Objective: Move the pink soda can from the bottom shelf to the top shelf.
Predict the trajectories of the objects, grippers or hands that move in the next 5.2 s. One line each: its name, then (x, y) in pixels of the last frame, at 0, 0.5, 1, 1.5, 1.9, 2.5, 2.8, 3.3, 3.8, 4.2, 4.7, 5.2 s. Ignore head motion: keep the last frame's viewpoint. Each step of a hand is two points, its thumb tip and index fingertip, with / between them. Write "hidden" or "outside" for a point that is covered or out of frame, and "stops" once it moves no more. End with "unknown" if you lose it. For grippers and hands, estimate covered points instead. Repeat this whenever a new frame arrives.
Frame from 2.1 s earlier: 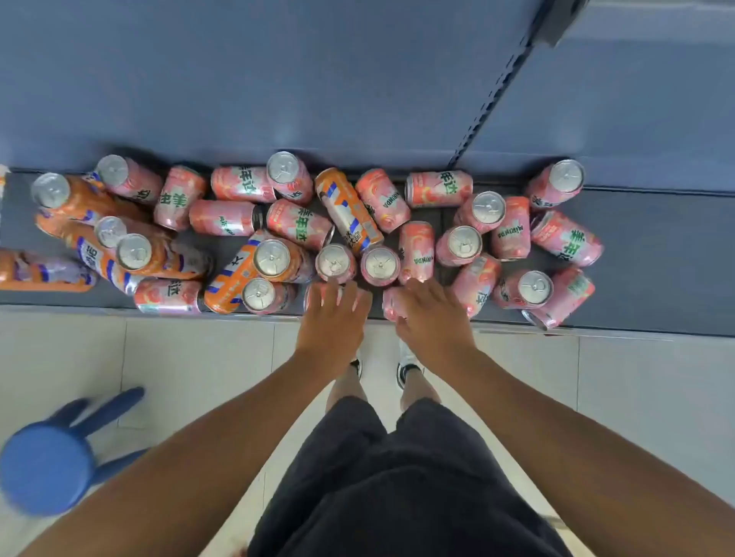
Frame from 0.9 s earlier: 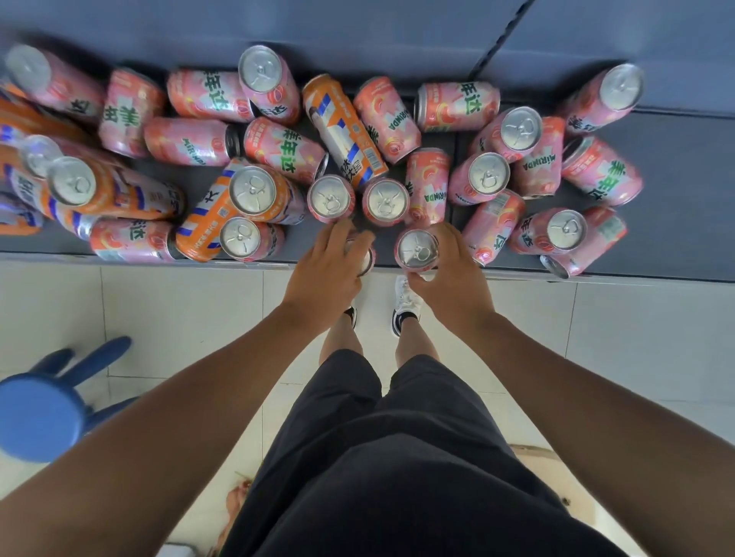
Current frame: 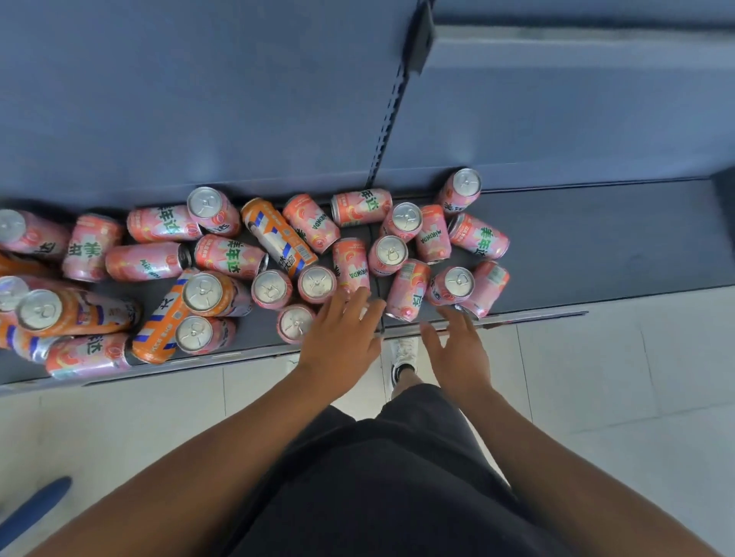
pink Mirinda soda can: (433, 233) (433, 233) (433, 233) (433, 233) (433, 233) (434, 226) (429, 227) (444, 233) (448, 247) stops
left hand: (373, 341)/(372, 304) (422, 314)/(413, 276) (423, 313)/(416, 272) (431, 307)/(416, 280) (437, 303)/(427, 273) (459, 249)/(438, 225) (459, 248)/(418, 216) (463, 245)/(434, 231) (464, 262)/(449, 227) (440, 263)/(428, 230) (363, 272)/(346, 240) (365, 271)/(334, 265)
right hand: (426, 322)/(438, 305) (478, 290)/(503, 277) (464, 291)/(506, 278) (479, 301)/(499, 276) (481, 284)/(489, 263) (501, 245)/(505, 221) (479, 261)/(486, 231) (491, 250)/(496, 221) (484, 252)/(487, 218) (468, 240)/(469, 212) (396, 214)/(394, 191) (367, 198)/(386, 205)

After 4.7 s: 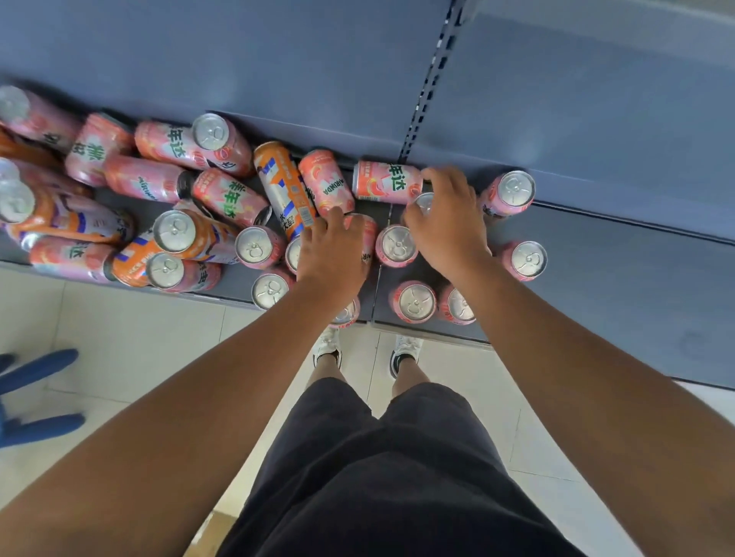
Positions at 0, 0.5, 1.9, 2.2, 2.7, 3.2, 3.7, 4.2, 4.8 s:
pink Mirinda soda can: (357, 239) (358, 238) (350, 245) (355, 254) (362, 269) stops
pink Mirinda soda can: (388, 183) (384, 182) (423, 183) (406, 188) stops
tall orange soda can: (284, 188) (284, 188) (284, 188) (284, 188) (284, 188) (287, 187) (295, 193) (295, 193) (300, 166)
pink Mirinda soda can: (326, 184) (326, 184) (326, 184) (326, 184) (326, 184) (324, 184) (330, 183) (343, 194) (354, 195)
left hand: (359, 259)/(352, 218) (366, 257)/(337, 240) (359, 265)/(353, 224) (371, 274)/(358, 235) (348, 242)/(328, 212) (278, 183)/(260, 151) (297, 174)/(264, 148) (302, 184)/(273, 148) (310, 195)/(284, 141)
right hand: (414, 204)/(422, 176) (393, 175)/(415, 188) (417, 191)/(444, 168) (409, 200)/(406, 164) (377, 194)/(378, 164) (323, 200)/(341, 171) (314, 204)/(339, 189) (333, 201)/(346, 166) (347, 211)/(352, 170)

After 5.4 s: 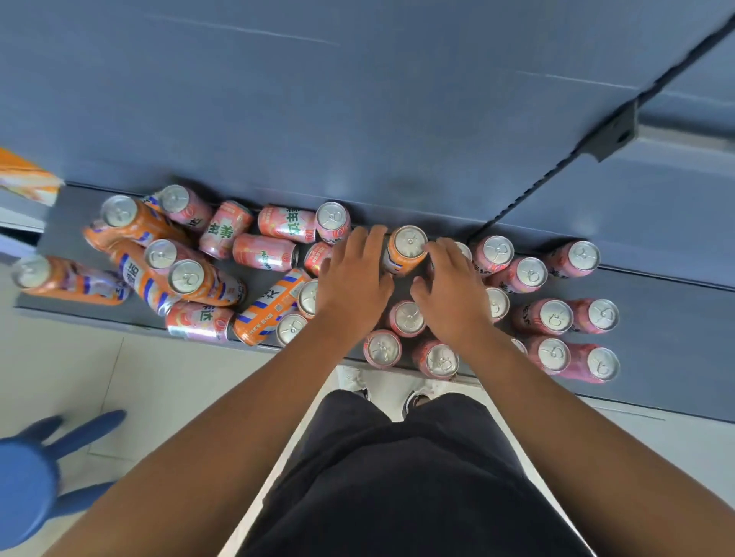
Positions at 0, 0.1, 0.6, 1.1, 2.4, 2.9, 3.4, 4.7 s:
tall orange soda can: (271, 307) (271, 307) (271, 307) (274, 295) (248, 313) stops
pink Mirinda soda can: (318, 258) (318, 258) (318, 258) (333, 265) (348, 268) (350, 271) hidden hidden
left hand: (387, 274)/(378, 229) (363, 281)/(352, 238) (288, 346)/(266, 307) (251, 341)/(257, 291) (266, 314)/(265, 280) (268, 315)/(267, 281) (255, 239)/(266, 214) (235, 276)/(253, 236)
right hand: (419, 281)/(425, 249) (407, 279)/(407, 248) (354, 279)/(355, 263) (331, 268)/(342, 250) (320, 270)/(343, 265) (327, 260)/(342, 241) (297, 238)/(298, 207) (289, 253)/(282, 219)

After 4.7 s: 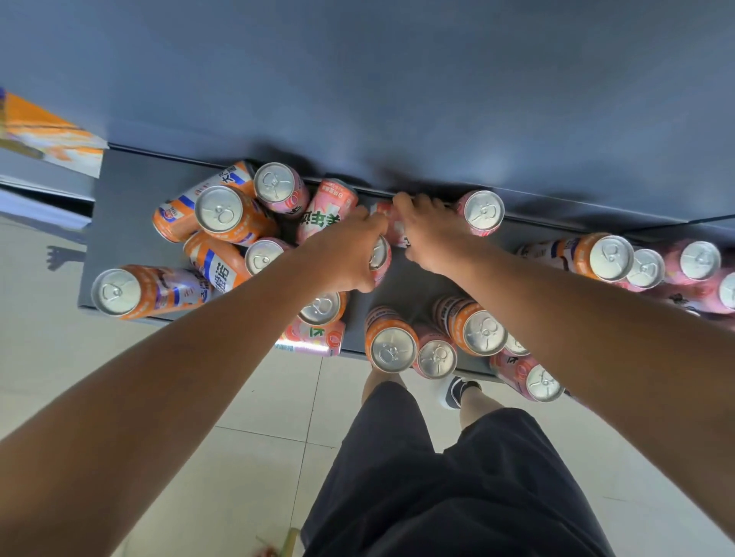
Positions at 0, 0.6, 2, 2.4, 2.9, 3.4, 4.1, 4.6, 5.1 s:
pink Mirinda soda can: (370, 255) (386, 250) (402, 279) stops
pink Mirinda soda can: (399, 225) (441, 254) (449, 253) stops
tall orange soda can: (218, 263) (218, 263) (218, 263) (218, 263) (231, 276) (234, 269) (241, 286) (255, 313) (232, 325)
pink Mirinda soda can: (311, 336) (311, 336) (311, 336) (311, 336) (301, 334) (312, 331) (319, 341) (326, 337) (316, 341)
left hand: (364, 289)/(379, 234) (385, 284)/(383, 222) (313, 426)/(285, 370) (241, 357)/(231, 305) (245, 313)/(215, 273) (249, 267)/(218, 276) (265, 279)/(241, 292) (272, 345)/(243, 297) (252, 352)/(229, 301)
right hand: (414, 252)/(404, 206) (436, 281)/(441, 236) (372, 409)/(382, 350) (290, 385)/(294, 348) (305, 366)/(316, 322) (327, 365)/(330, 325) (306, 373)/(322, 336) (309, 368)/(317, 329) (295, 365)/(300, 341)

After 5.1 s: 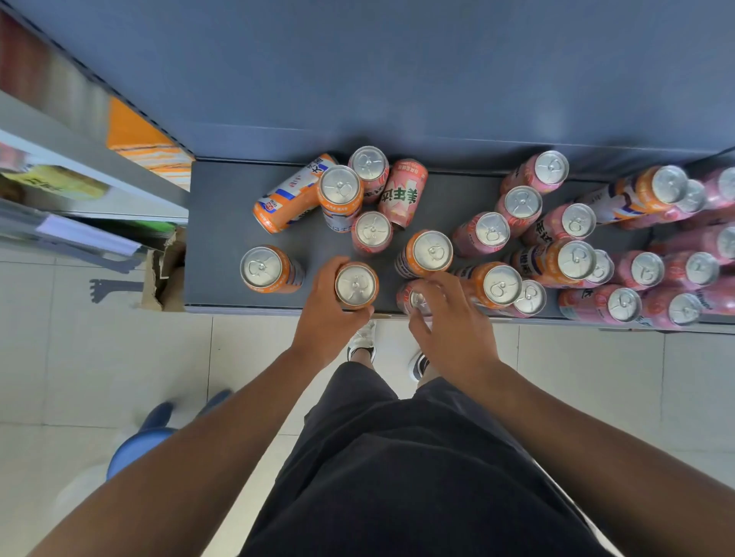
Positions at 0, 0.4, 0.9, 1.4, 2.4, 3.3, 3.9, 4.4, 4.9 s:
tall orange soda can: (295, 194) (295, 194) (309, 177) (308, 191) (291, 178) (295, 166) stops
pink Mirinda soda can: (402, 193) (402, 193) (402, 190) (407, 192) (424, 193) (430, 186) (430, 186) (429, 186) (440, 185)
left hand: (373, 309)/(353, 265) (376, 277)/(366, 227) (310, 196)/(308, 165) (303, 211)/(298, 173) (297, 191)/(279, 151) (363, 243)/(355, 207) (430, 332)/(396, 309) (448, 310)/(401, 286) (450, 313)/(408, 285)
right hand: (416, 313)/(419, 290) (404, 221)/(399, 207) (396, 192)/(407, 169) (382, 204)/(420, 165) (415, 187)/(430, 178) (434, 196)/(451, 165) (438, 219)/(445, 167) (426, 214)/(431, 166) (434, 214)/(438, 166)

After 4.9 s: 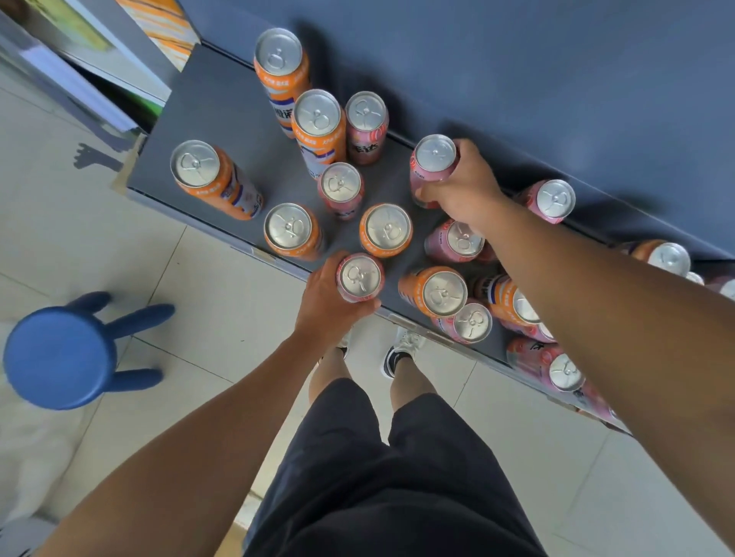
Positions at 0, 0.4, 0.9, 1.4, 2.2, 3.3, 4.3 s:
pink Mirinda soda can: (358, 278) (339, 304) (367, 288) (690, 420) outside outside outside
pink Mirinda soda can: (433, 168) (455, 153) (519, 282) outside outside outside outside
left hand: (386, 305)/(357, 259) (357, 343)/(337, 284) (385, 370)/(380, 239) (705, 541)/(688, 342) outside outside outside
right hand: (413, 195)/(440, 149) (430, 190)/(461, 130) (451, 331)/(524, 241) outside outside outside outside

